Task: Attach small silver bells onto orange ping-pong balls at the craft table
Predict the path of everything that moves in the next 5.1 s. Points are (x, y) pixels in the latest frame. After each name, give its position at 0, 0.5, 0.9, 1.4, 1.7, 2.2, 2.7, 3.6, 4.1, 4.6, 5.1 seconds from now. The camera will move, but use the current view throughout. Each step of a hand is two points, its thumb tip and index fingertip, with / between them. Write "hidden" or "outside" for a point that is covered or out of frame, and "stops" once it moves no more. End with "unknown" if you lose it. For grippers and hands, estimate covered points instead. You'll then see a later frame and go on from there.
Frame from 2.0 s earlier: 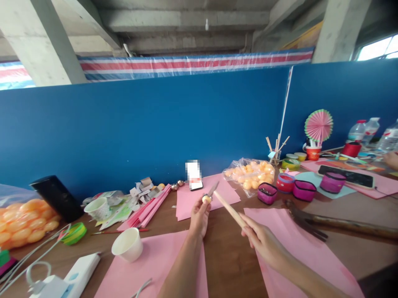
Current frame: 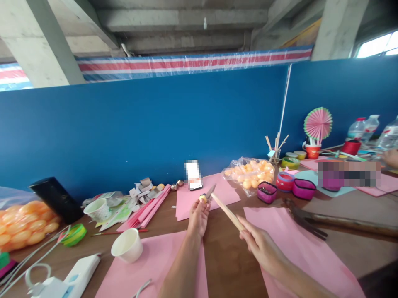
small hammer with light wooden handle: (230, 214) (230, 215) (232, 213) (231, 215) (232, 214) (239, 199) (243, 203) (246, 203) (250, 203) (254, 202) (255, 203)
right hand: (245, 230)/(238, 217) (245, 230)/(238, 218) (246, 231)/(240, 217) (246, 232)/(240, 219) (245, 232)/(239, 219) (253, 213)/(246, 201) (252, 207)/(243, 200) (237, 197)/(227, 191) unknown

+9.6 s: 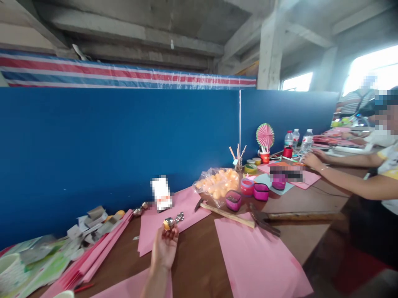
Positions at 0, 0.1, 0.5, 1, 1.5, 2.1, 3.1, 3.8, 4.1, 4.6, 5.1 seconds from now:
orange ping-pong ball with silver bell cap: (169, 223) (169, 223) (169, 224) (169, 224) (168, 225) (168, 224) (173, 221) (176, 220) stops
left hand: (166, 225)/(168, 223) (166, 225)/(168, 224) (167, 225)/(169, 223) (166, 225)/(168, 224) (166, 225)/(168, 225) (165, 225)/(168, 224) (172, 224)/(172, 222) (175, 224)/(174, 218) stops

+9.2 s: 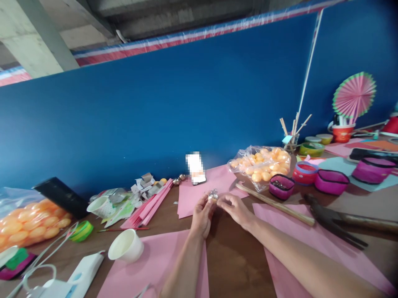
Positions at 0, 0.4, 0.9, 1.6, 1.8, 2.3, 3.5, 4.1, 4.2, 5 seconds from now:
left hand: (211, 200)/(210, 190) (212, 200)/(210, 190) (212, 200)/(210, 191) (213, 201)/(211, 191) (213, 200)/(211, 191) (211, 199)/(210, 191) (205, 199)/(209, 197) stops
right hand: (220, 201)/(218, 203) (219, 202)/(217, 204) (219, 202)/(218, 205) (220, 202)/(218, 198) (219, 202)/(216, 194) (220, 199)/(218, 194) (241, 237)/(237, 238) (242, 238)/(237, 240) (241, 239)/(236, 241) (220, 199)/(220, 201)

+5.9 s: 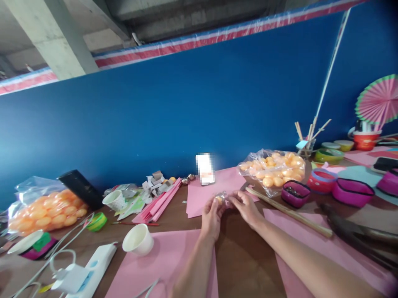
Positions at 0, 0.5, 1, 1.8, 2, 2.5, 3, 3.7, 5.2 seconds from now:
right hand: (230, 196)/(229, 198) (227, 200)/(225, 201) (226, 200)/(225, 202) (227, 202)/(225, 204) (227, 201)/(225, 205) (227, 202)/(225, 204) (227, 202)/(227, 203) (228, 202)/(224, 195) (231, 199)/(227, 193)

